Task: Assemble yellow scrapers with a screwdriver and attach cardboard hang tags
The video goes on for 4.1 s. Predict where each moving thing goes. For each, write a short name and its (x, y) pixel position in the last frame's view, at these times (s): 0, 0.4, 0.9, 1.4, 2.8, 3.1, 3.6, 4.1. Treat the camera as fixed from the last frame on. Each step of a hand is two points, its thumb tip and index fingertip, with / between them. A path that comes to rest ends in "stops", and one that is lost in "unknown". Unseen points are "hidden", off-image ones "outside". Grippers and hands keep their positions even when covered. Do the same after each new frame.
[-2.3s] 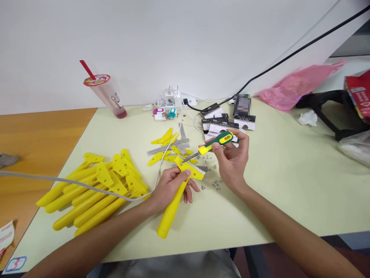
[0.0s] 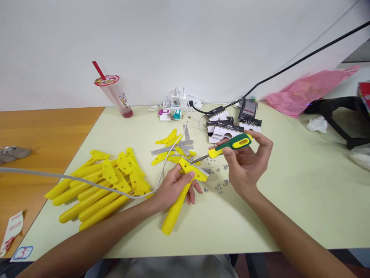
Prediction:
yellow scraper: (182, 195) (180, 187) (179, 183) (177, 184) (178, 184) (178, 184) (178, 185) (182, 192)
green and yellow screwdriver: (222, 150) (230, 141) (221, 149) (221, 149) (217, 156) (215, 157) (230, 152) (220, 149)
left hand: (197, 171)/(192, 173) (190, 163)/(188, 170) (185, 159)/(193, 159) (186, 160)/(194, 161) (186, 159)/(192, 162) (186, 160)/(192, 162) (187, 160)/(192, 163) (198, 169)/(199, 172)
right hand: (223, 149)/(246, 135) (238, 136)/(250, 127) (223, 144)/(237, 131) (223, 148)/(237, 133) (214, 153)/(219, 137) (212, 154)/(217, 138) (228, 146)/(241, 131) (226, 142)/(236, 134)

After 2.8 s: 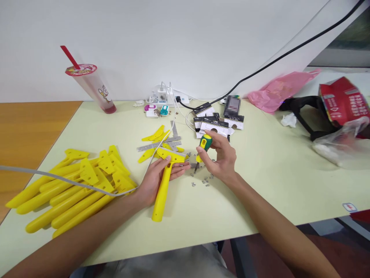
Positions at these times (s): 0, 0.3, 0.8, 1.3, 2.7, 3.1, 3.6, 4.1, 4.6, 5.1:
yellow scraper: (165, 181) (165, 181) (165, 181) (169, 188) stops
green and yellow screwdriver: (202, 151) (201, 151) (214, 145) (205, 143) (195, 159) (194, 160) (193, 165) (193, 169) (194, 176) (195, 170)
left hand: (173, 155)/(179, 158) (173, 156)/(179, 158) (174, 156)/(179, 159) (184, 164)/(186, 167) (185, 165)/(187, 168) (184, 166)/(188, 167) (184, 165)/(188, 168) (184, 165)/(187, 167) (176, 159)/(190, 170) (175, 159)/(190, 169)
right hand: (199, 148)/(204, 132) (198, 149)/(202, 133) (212, 140)/(224, 125) (210, 136)/(220, 128) (196, 165)/(217, 159) (197, 164)/(211, 157) (198, 170)/(206, 162) (196, 174)/(200, 169) (197, 181)/(195, 175) (199, 172)/(205, 163)

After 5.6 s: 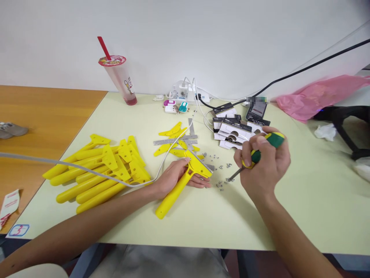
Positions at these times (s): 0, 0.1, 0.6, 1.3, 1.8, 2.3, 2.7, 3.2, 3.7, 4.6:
green and yellow screwdriver: (257, 155) (242, 153) (218, 169) (218, 170) (218, 170) (218, 170) (218, 171) stops
left hand: (192, 157)/(207, 174) (192, 157)/(207, 174) (196, 160)/(209, 175) (198, 165)/(210, 176) (195, 164)/(209, 172) (196, 163)/(209, 169) (196, 164)/(210, 169) (195, 165)/(207, 177) (199, 167)/(208, 182) (198, 170)/(208, 183)
right hand: (248, 137)/(255, 132) (226, 140)/(230, 137) (196, 166)/(203, 167) (196, 166)/(203, 166) (196, 167)/(203, 167) (196, 167)/(202, 167) (196, 167)/(203, 167) (195, 168)/(204, 169) stops

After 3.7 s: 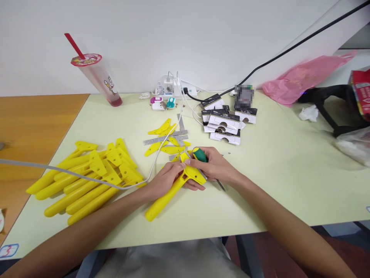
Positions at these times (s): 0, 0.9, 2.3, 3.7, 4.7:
green and yellow screwdriver: (206, 164) (206, 164) (223, 160) (229, 151) (226, 145)
left hand: (189, 162)/(200, 176) (189, 165)/(200, 177) (182, 153)/(194, 163) (182, 153)/(193, 160) (193, 163)/(196, 161)
right hand: (183, 164)/(195, 165) (185, 165)/(197, 164) (217, 171)/(221, 168) (229, 142)/(232, 135) (238, 134)/(242, 137)

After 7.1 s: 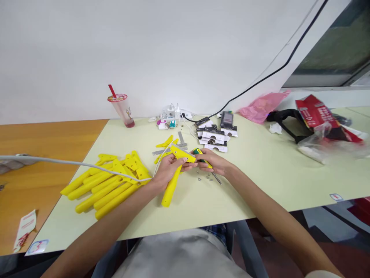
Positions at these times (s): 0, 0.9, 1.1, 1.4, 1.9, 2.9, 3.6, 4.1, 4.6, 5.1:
green and yellow screwdriver: (206, 163) (200, 167) (200, 168) (205, 170) (205, 170) (206, 170) (208, 169) (209, 165) (211, 160) (213, 166)
left hand: (190, 158)/(188, 157) (185, 156)/(180, 157) (186, 155)/(179, 158) (188, 161)/(184, 163) (191, 169)/(188, 171) (192, 170)/(189, 154) (181, 168)/(190, 160) (186, 161)/(182, 155) (189, 162)/(182, 159) (182, 158)/(176, 156)
right hand: (191, 160)/(191, 157) (188, 160)/(191, 156) (189, 159)/(191, 157) (190, 155)/(194, 158) (188, 163)/(194, 162) (188, 166)/(195, 163) (190, 162)/(199, 161) (196, 150)/(203, 153) (200, 149)/(203, 143) (198, 151)/(201, 153)

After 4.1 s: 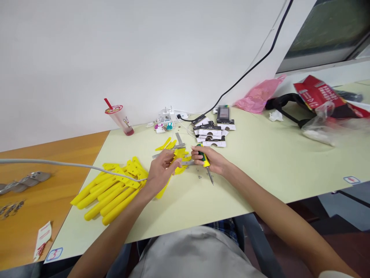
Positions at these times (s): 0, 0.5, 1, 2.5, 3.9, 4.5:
yellow scraper: (168, 176) (176, 175) (173, 173) (171, 173) (174, 175) (158, 166)
green and yellow screwdriver: (205, 161) (208, 156) (208, 162) (204, 161) (203, 160) (187, 152)
left hand: (181, 160)/(177, 155) (184, 161)/(179, 158) (178, 158)/(173, 157) (174, 156)/(170, 157) (180, 161)/(178, 159) (161, 149)/(157, 150)
right hand: (190, 148)/(198, 150) (195, 146)/(199, 141) (191, 148)/(196, 151) (191, 143)/(197, 146) (189, 150)/(199, 149) (182, 160)/(183, 156)

